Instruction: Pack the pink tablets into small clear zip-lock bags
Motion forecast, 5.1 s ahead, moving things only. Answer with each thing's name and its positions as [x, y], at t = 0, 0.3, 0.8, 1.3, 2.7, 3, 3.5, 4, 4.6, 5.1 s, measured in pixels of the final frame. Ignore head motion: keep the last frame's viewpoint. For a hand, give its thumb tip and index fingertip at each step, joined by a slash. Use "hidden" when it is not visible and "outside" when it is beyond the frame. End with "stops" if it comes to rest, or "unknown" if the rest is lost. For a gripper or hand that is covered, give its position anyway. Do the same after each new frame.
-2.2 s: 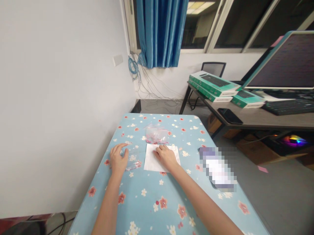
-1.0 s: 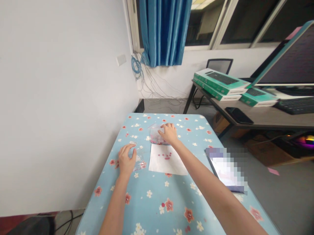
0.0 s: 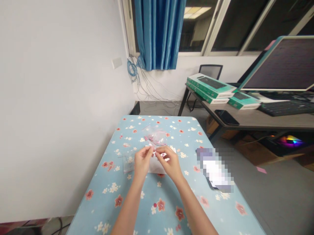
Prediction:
small clear zip-lock bag: [153, 155] [153, 158] [152, 160] [155, 160] [153, 160] [153, 160] [153, 162] [152, 159] [155, 161] [156, 162]
left hand: [154, 148]/[155, 149] [154, 151]/[155, 152] [154, 153]/[155, 158] [155, 153]/[157, 157] [159, 161]/[151, 146] [157, 160]/[152, 148] [156, 160]/[154, 149] [153, 161]/[151, 148] [146, 165]/[157, 150] [155, 167]/[161, 147]
right hand: [157, 153]/[155, 154] [155, 153]/[154, 153] [157, 154]/[155, 156] [159, 152]/[157, 155] [160, 156]/[158, 159] [161, 156]/[159, 157] [151, 164]/[148, 165] [158, 154]/[158, 156] [158, 153]/[155, 152] [159, 152]/[157, 154]

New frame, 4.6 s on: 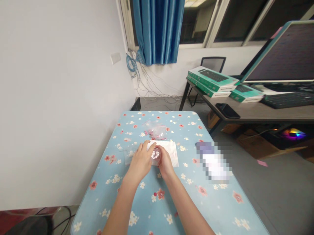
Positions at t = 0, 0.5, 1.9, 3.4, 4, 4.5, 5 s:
small clear zip-lock bag: [155, 154] [155, 154] [152, 154] [138, 158] [138, 158] [127, 155] [130, 154]
handful of pink tablets: hidden hidden [164, 152] hidden [155, 147] [159, 150] [159, 150]
left hand: [146, 158]/[157, 144] [155, 160]/[161, 140] [145, 155]/[142, 151] [130, 159]/[128, 158] [130, 159]/[128, 158] [119, 156]/[114, 155] [126, 144]/[124, 143]
right hand: [158, 146]/[155, 145] [159, 145]/[157, 148] [172, 143]/[170, 152] [154, 146]/[154, 147] [153, 145]/[154, 147] [144, 167]/[144, 165] [122, 219]/[123, 211]

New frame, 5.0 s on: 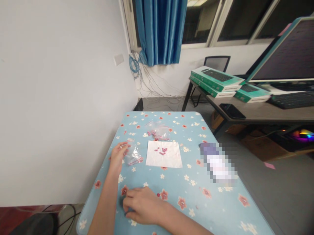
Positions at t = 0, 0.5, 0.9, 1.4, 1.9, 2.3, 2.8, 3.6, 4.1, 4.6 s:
small clear zip-lock bag: hidden hidden hidden hidden hidden [154, 131] [150, 127] [160, 147] [160, 154] [161, 154]
left hand: [129, 145]/[127, 143] [132, 146]/[134, 143] [131, 155]/[133, 153] [137, 158]/[137, 152] [141, 146]/[141, 142] [151, 135]/[150, 130] [148, 133]/[147, 128] [155, 149]/[158, 151] [160, 152]/[162, 149] [164, 154]/[163, 155]
right hand: [126, 219]/[127, 211] [127, 210]/[123, 210] [140, 186]/[136, 189] [170, 153]/[168, 153] [170, 147]/[169, 145] [156, 128]/[157, 126] [154, 128]/[153, 129] [163, 144]/[163, 152] [164, 148]/[164, 154] [162, 150]/[165, 156]

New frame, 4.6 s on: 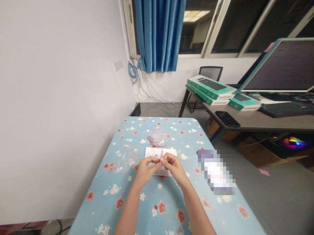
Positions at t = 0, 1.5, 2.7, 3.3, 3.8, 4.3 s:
left hand: [162, 162]/[161, 163] [162, 172]/[160, 151] [160, 168]/[163, 158] [161, 168]/[159, 154] [153, 155]/[155, 156] [153, 154]/[154, 156]
right hand: [160, 158]/[163, 164] [162, 162]/[163, 167] [162, 163]/[161, 159] [165, 158]/[165, 159] [168, 155]/[169, 154] [167, 155]/[164, 151]

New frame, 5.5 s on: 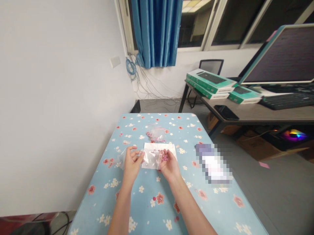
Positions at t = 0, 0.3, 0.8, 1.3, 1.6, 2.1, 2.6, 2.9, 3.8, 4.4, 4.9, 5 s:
small clear zip-lock bag: [152, 159] [129, 154] [130, 155] [125, 156] stops
handful of pink tablets: [164, 157] [165, 160] [162, 152] hidden hidden hidden [161, 150] stops
left hand: [143, 153]/[138, 149] [124, 156]/[120, 153] [132, 159]/[131, 155] [147, 162]/[150, 161] [150, 157]/[153, 156] [154, 155]/[157, 156] [153, 156]/[157, 156] [153, 156]/[157, 155] [150, 137]/[149, 133] [149, 133]/[149, 132] [149, 138]/[149, 137] [151, 142]/[150, 141]
right hand: [165, 149]/[166, 151] [168, 149]/[170, 155] [161, 145]/[163, 155] [159, 147]/[161, 152] [159, 147]/[161, 150] [159, 147]/[161, 149] [159, 147]/[161, 148] [160, 145]/[161, 145] [158, 131]/[158, 129] [153, 129]/[154, 130] [158, 140]/[158, 142] [160, 143]/[160, 145]

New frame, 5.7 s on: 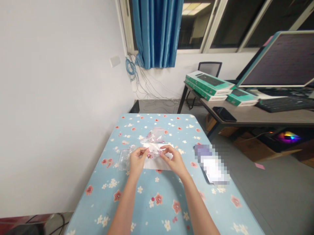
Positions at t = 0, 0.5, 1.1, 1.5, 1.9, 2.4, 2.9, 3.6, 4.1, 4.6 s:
small clear zip-lock bag: [153, 149] [156, 152] [156, 157] [156, 158] [156, 157] [150, 158] [155, 155] [154, 154] stops
left hand: [149, 150]/[148, 150] [148, 153]/[154, 152] [154, 159]/[158, 152] [159, 158]/[160, 157] [154, 157]/[157, 156] [145, 152]/[147, 154] [153, 155]/[152, 150] [146, 148]/[146, 148] [142, 148]/[143, 146] [144, 148]/[144, 148]
right hand: [161, 153]/[161, 149] [163, 149]/[160, 158] [161, 153]/[162, 158] [160, 154]/[159, 159] [158, 155]/[158, 160] [154, 159]/[154, 166] [163, 154]/[163, 160] [162, 155]/[161, 156] [157, 160]/[155, 150] [160, 153]/[162, 149]

